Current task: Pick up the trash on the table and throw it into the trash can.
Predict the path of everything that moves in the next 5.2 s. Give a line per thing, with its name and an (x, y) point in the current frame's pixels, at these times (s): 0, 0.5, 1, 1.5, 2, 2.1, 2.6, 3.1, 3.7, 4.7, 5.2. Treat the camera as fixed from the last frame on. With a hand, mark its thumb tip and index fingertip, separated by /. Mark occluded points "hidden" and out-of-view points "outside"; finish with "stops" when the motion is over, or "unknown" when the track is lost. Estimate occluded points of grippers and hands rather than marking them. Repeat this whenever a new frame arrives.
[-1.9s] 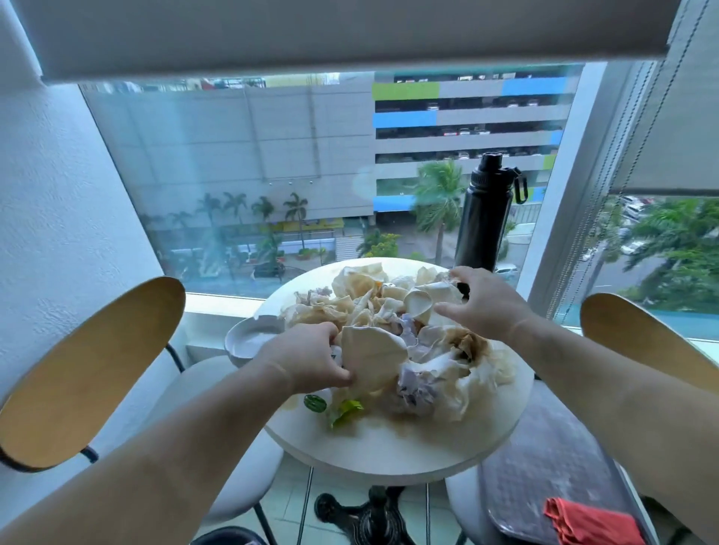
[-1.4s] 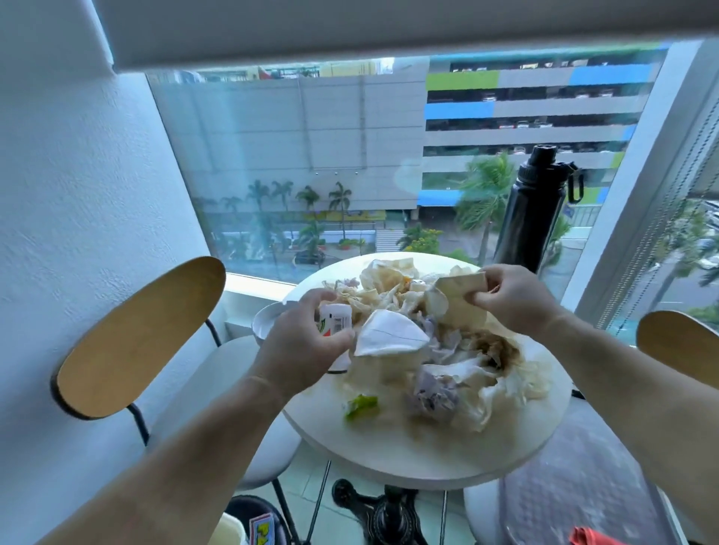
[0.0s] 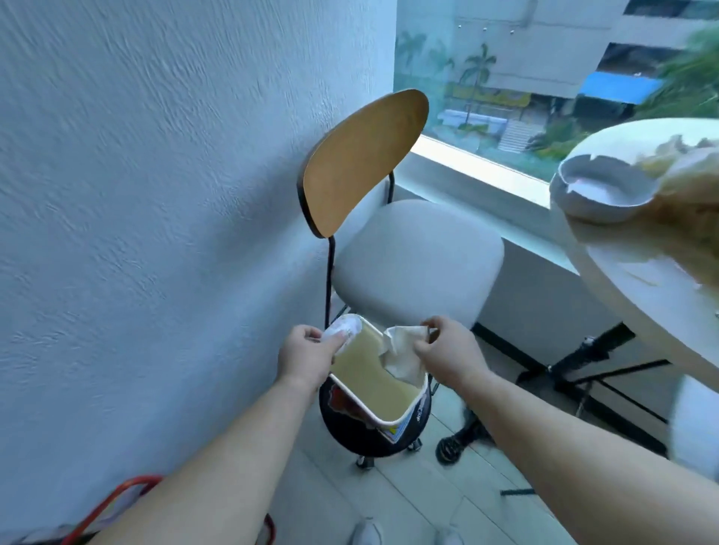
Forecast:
small white bottle with green cap: (344, 330) (358, 375) stops
folded beige napkin: (402, 352) (381, 402) stops
folded white napkin: outside outside outside outside outside outside outside outside outside (692, 108) (400, 175)
ragged stained tissue: hidden hidden hidden hidden hidden hidden outside outside outside outside (551, 126)
left hand: (347, 330)/(325, 338) (335, 373)/(336, 379) (360, 306)/(356, 307) (535, 183)/(538, 174) outside outside outside outside outside (664, 77)/(678, 79) (360, 164)/(371, 163)
right hand: (421, 343)/(418, 327) (413, 367)/(406, 357) (442, 318)/(431, 306) (706, 205)/(700, 164) outside outside outside outside outside outside (585, 91)/(585, 65)

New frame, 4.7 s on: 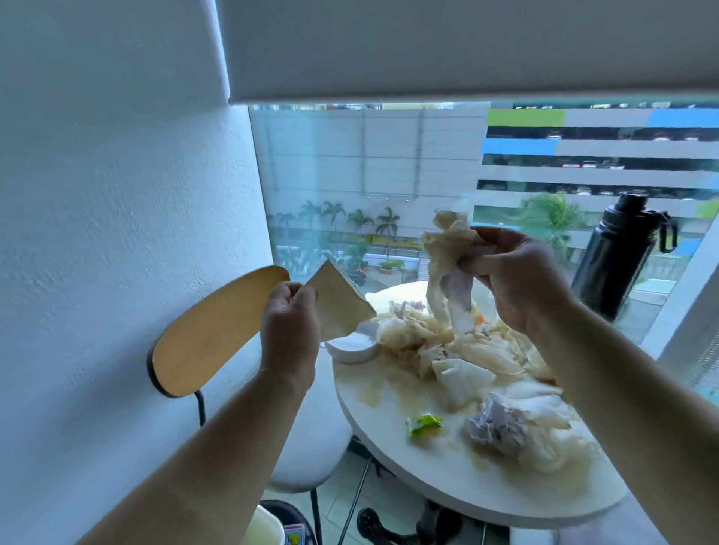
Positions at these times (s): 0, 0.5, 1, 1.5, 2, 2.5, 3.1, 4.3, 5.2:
folded white napkin: (337, 301) (187, 351) (182, 472) (200, 544) stops
ragged stained tissue: (452, 264) (239, 324) (225, 471) outside stops
long crumpled tissue: hidden hidden hidden hidden hidden hidden (397, 328) (456, 325) (469, 278)
wadded beige tissue: hidden hidden hidden hidden hidden hidden hidden (527, 325) (544, 278)
left hand: (307, 291)/(312, 292) (141, 350)/(152, 348) (152, 474)/(151, 481) (185, 535)/(191, 534) (165, 515)/(172, 527) (194, 400)/(200, 398) (356, 300)/(363, 295) (453, 309)/(470, 306) (456, 261)/(462, 247)
right hand: (461, 275)/(457, 235) (257, 303)/(248, 293) (230, 467)/(238, 450) (236, 541)/(244, 524) (242, 514)/(234, 512) (250, 399)/(244, 391) (430, 318)/(424, 306) (523, 346)/(516, 332) (545, 298)/(543, 284)

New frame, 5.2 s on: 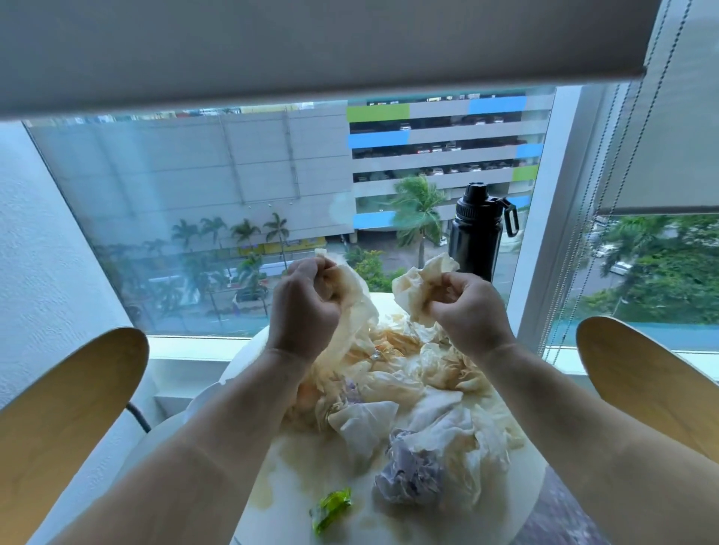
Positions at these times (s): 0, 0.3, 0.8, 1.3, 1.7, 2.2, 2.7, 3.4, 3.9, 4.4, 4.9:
long crumpled tissue: (348, 303) (333, 286) (220, 319) outside outside outside outside outside hidden hidden hidden
wadded beige tissue: (420, 287) (409, 281) (326, 296) (51, 441) outside outside outside stops
tissue with orange wrapper: hidden hidden hidden hidden hidden hidden hidden hidden hidden (360, 367) (404, 362)
left hand: (330, 288)/(332, 269) (289, 271)/(297, 246) (209, 323)/(194, 293) outside outside outside outside outside (92, 459)/(100, 439) (321, 363)/(320, 342) (395, 386)/(414, 363)
right hand: (426, 306)/(421, 291) (417, 291)/(416, 270) (328, 320)/(324, 292) (67, 463)/(51, 456) outside outside outside outside (193, 455)/(195, 452) (426, 355)/(423, 350) (462, 354)/(451, 333)

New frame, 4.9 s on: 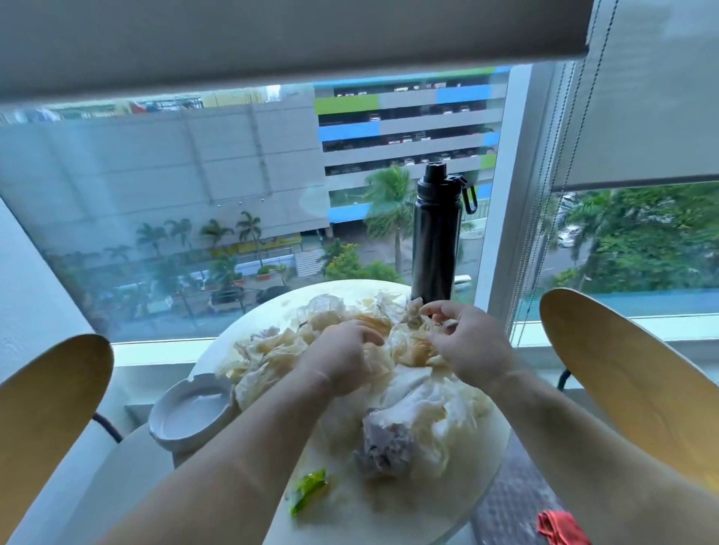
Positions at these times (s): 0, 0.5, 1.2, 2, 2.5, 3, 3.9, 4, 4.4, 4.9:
tissue with orange wrapper: (375, 343) (369, 332) (291, 295) outside outside outside outside stops
small stained tissue: (416, 343) (401, 343) (378, 305) (15, 544) outside outside outside stops
left hand: (367, 366)/(385, 343) (353, 339)/(358, 336) (288, 287)/(287, 289) outside outside outside outside outside outside (236, 460)/(242, 459)
right hand: (429, 330)/(418, 310) (426, 358)/(398, 361) (373, 304)/(369, 280) (30, 531)/(41, 508) outside outside outside outside outside (319, 480)/(306, 464)

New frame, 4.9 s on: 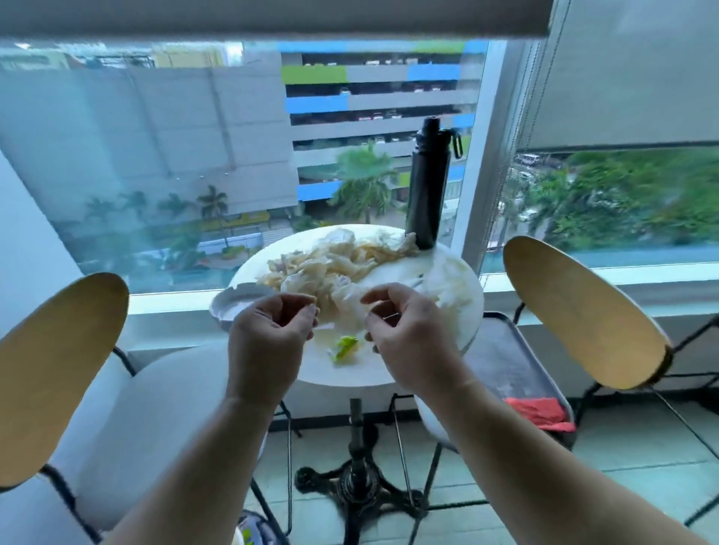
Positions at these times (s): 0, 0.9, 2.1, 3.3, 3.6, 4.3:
green candy wrapper: (344, 348) (349, 336) (327, 245) (17, 536) outside hidden
crumpled lavender-white paper ball: (397, 317) (395, 315) (406, 203) (110, 481) (145, 530) outside
left hand: (308, 308)/(314, 305) (346, 333)/(368, 315) (354, 244)/(347, 242) (41, 530)/outside outside outside
right hand: (370, 312)/(361, 302) (392, 325)/(388, 301) (407, 210)/(408, 198) (131, 473)/(125, 466) (161, 527)/(151, 516) outside

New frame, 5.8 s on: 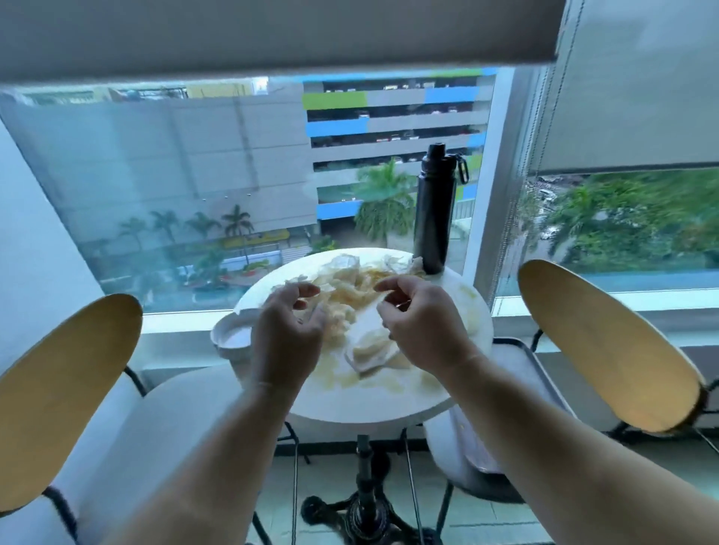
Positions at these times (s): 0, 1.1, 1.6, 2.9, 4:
creased white napkin with tissue: (373, 352) (384, 292) (405, 265) (160, 342) outside
thin damp tissue: hidden (417, 305) (414, 316) (236, 319) outside
left hand: (321, 305)/(318, 292) (372, 286)/(380, 291) (379, 266)/(391, 271) (113, 368)/(127, 335) outside
right hand: (387, 303)/(375, 290) (439, 290)/(424, 289) (433, 316)/(423, 318) (243, 318)/(229, 308) outside

